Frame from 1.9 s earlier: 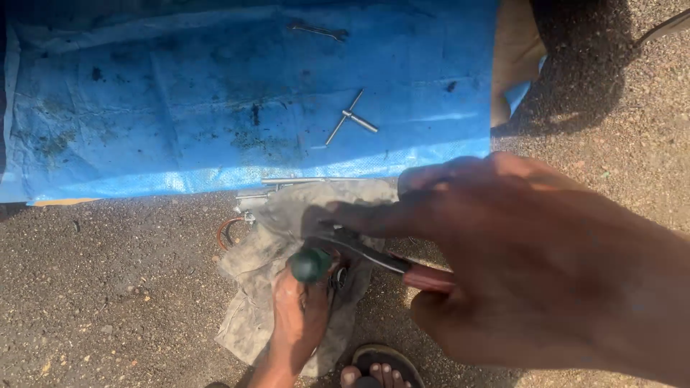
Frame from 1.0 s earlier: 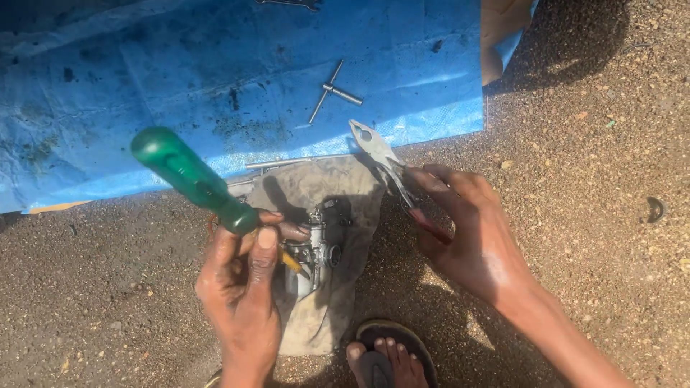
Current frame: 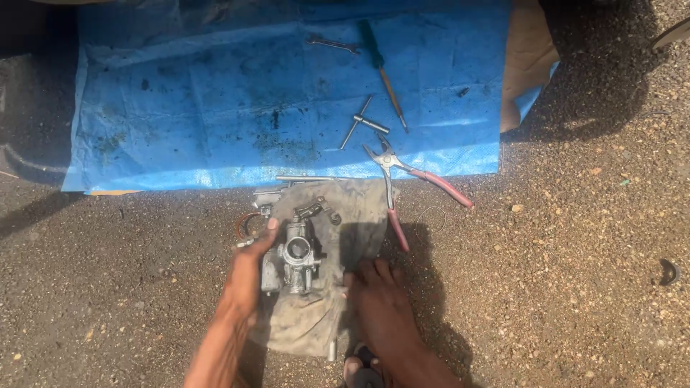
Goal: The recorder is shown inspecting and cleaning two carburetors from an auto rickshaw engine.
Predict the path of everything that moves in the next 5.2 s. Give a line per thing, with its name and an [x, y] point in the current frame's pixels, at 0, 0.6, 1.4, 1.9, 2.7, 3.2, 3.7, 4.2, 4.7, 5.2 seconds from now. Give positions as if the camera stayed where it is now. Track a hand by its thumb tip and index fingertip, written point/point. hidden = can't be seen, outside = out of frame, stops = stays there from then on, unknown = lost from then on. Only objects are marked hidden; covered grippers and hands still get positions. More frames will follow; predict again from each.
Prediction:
dirty gray rag: [323, 269] [328, 256] [350, 271] [355, 318] [402, 302] [375, 321] [376, 286] [426, 292] [338, 347] [373, 349]
large carburetor with lever arm: [294, 257] [278, 247] [327, 251] [312, 265] [355, 284] [328, 304] [310, 291] [298, 279] [320, 284] [359, 295]
left hand: [272, 236]/[281, 237] [240, 257]/[235, 288] [277, 255]/[312, 255] [253, 257]/[292, 246] [307, 290]/[353, 243] [301, 280]/[318, 244] [282, 280]/[287, 244] [263, 264]/[264, 232] [299, 290]/[280, 264] [354, 305]/[347, 235]
right hand: [348, 303]/[350, 280] [316, 331]/[298, 300] [326, 337]/[316, 303] [377, 364]/[372, 338] [395, 309]/[403, 278] [373, 305]/[372, 272] [355, 345]/[347, 297] [449, 292]/[424, 269] [336, 305]/[350, 261] [405, 303]/[387, 286]

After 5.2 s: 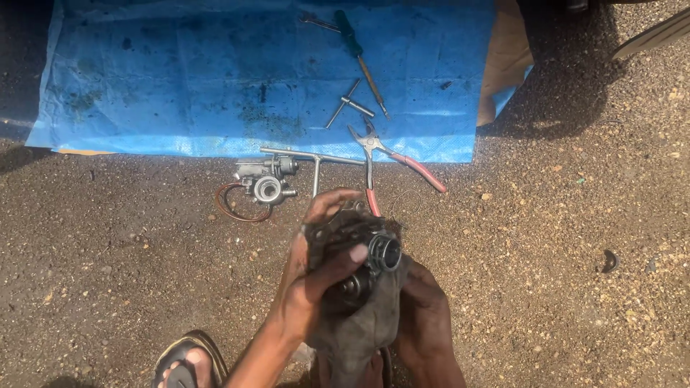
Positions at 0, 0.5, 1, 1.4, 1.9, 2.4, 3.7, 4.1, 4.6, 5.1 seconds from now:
dirty gray rag: [364, 313] [381, 338] [384, 307] [387, 278] [399, 301] [480, 274] [386, 280] [425, 282] [425, 305] [332, 297]
large carburetor with lever arm: [358, 257] [374, 267] [357, 244] [353, 246] [370, 259] [359, 257] [333, 243] [366, 275] [357, 267] [240, 240]
left hand: [360, 258]/[352, 197] [382, 268]/[396, 241] [361, 218]/[327, 190] [375, 229]/[332, 219] [376, 234]/[335, 230] [357, 231]/[312, 202] [296, 203]/[271, 215] [336, 213]/[356, 227] [351, 222]/[369, 234] [235, 209]/[243, 203]
right hand: [398, 272]/[381, 255] [381, 279]/[364, 270] unknown

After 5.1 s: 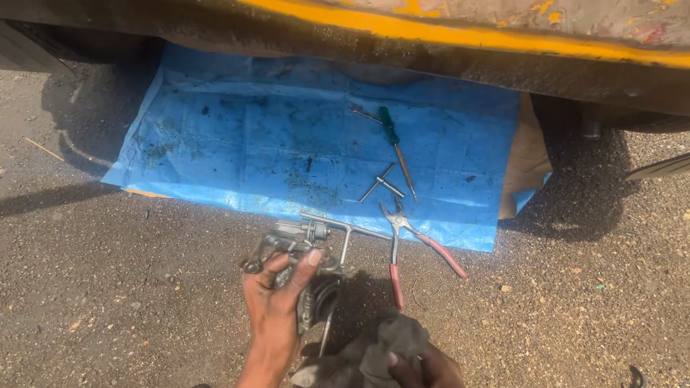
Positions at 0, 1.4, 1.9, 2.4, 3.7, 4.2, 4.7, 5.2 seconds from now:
dirty gray rag: [377, 354] [420, 357] stops
large carburetor with lever arm: [307, 286] [174, 247] hidden hidden [340, 274] [351, 276] [372, 294] [379, 286]
small carburetor with brown hose: [296, 234] [379, 327] hidden hidden [430, 332] [395, 287] [429, 295] [437, 304]
left hand: [311, 258]/[312, 252] [115, 175]/[165, 174] [287, 169]/[300, 156] unknown
right hand: [386, 346]/[386, 333] [362, 376]/[364, 338] unknown

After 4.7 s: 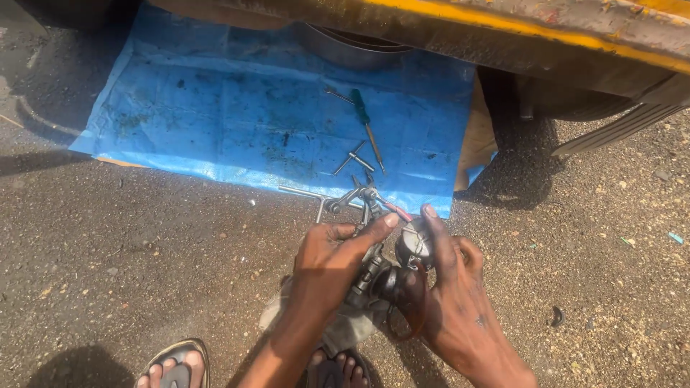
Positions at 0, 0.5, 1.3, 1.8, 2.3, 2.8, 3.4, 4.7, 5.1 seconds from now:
large carburetor with lever arm: [364, 264] [367, 259] [364, 263] [374, 264] [372, 268] [372, 256] [374, 246] [407, 271] [378, 269]
small carburetor with brown hose: [408, 267] [409, 276] [484, 286] [442, 261] [519, 267] [413, 264] [410, 271] [423, 337] [470, 334]
left hand: [380, 235]/[357, 241] [393, 248]/[359, 265] [363, 210]/[361, 235] [384, 213]/[368, 231] [390, 223]/[372, 244] [381, 230]/[380, 253] [404, 238]/[395, 235] [444, 263]/[426, 258] [331, 214]/[379, 229]
right hand: [401, 299]/[387, 271] [435, 315]/[357, 326] [516, 334]/[496, 239] [450, 295]/[430, 266] [531, 303]/[488, 264] [425, 292]/[419, 264] [405, 301]/[422, 264] [445, 294]/[423, 293] [446, 323]/[443, 304]

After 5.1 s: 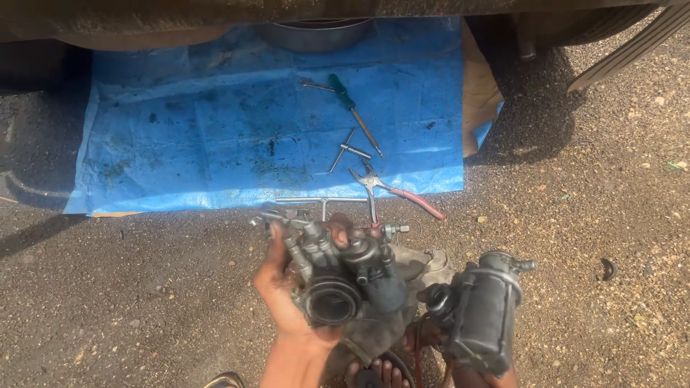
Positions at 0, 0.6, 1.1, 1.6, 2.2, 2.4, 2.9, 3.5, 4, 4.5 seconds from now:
large carburetor with lever arm: [340, 275] [266, 255] [368, 259] [310, 252] [304, 275] [283, 274] [263, 252] [394, 279] [411, 288] [417, 287]
small carburetor with brown hose: [480, 313] [387, 281] [389, 280] [390, 280] [356, 281] [331, 299] [363, 291] [453, 279] [459, 282] [462, 283]
left hand: [276, 228]/[334, 232] [211, 221]/[258, 217] [331, 238]/[344, 246] [291, 231]/[317, 214] [288, 270]/[309, 212] [263, 273]/[285, 209] [248, 255]/[265, 198] [404, 293]/[406, 233] [418, 319]/[425, 256] [424, 321]/[425, 263]
right hand: [449, 306]/[449, 284] [398, 301]/[411, 275] [366, 279]/[375, 253] [394, 306]/[417, 299] [357, 309]/[373, 273] [332, 336]/[337, 279] [346, 317]/[370, 268] [425, 306]/[473, 246] [448, 311]/[464, 242] [454, 306]/[465, 244]

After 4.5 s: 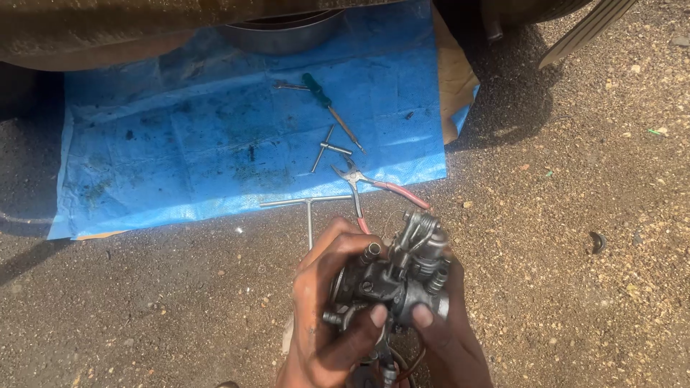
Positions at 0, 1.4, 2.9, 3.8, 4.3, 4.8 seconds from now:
large carburetor with lever arm: [372, 286] [309, 285] [337, 294] [315, 298] [315, 300] [319, 306]
small carburetor with brown hose: [428, 280] [359, 278] [401, 285] [427, 314] [409, 321] [402, 333]
left hand: [376, 319]/[382, 261] [289, 251]/[341, 234] [319, 291]/[337, 234] [292, 297]/[339, 241] [284, 296]/[345, 235] [278, 296]/[329, 224]
right hand: [417, 303]/[433, 242] [334, 336]/[399, 220] [376, 336]/[392, 275] [439, 313]/[437, 278] [413, 386]/[458, 342] outside/[487, 366]

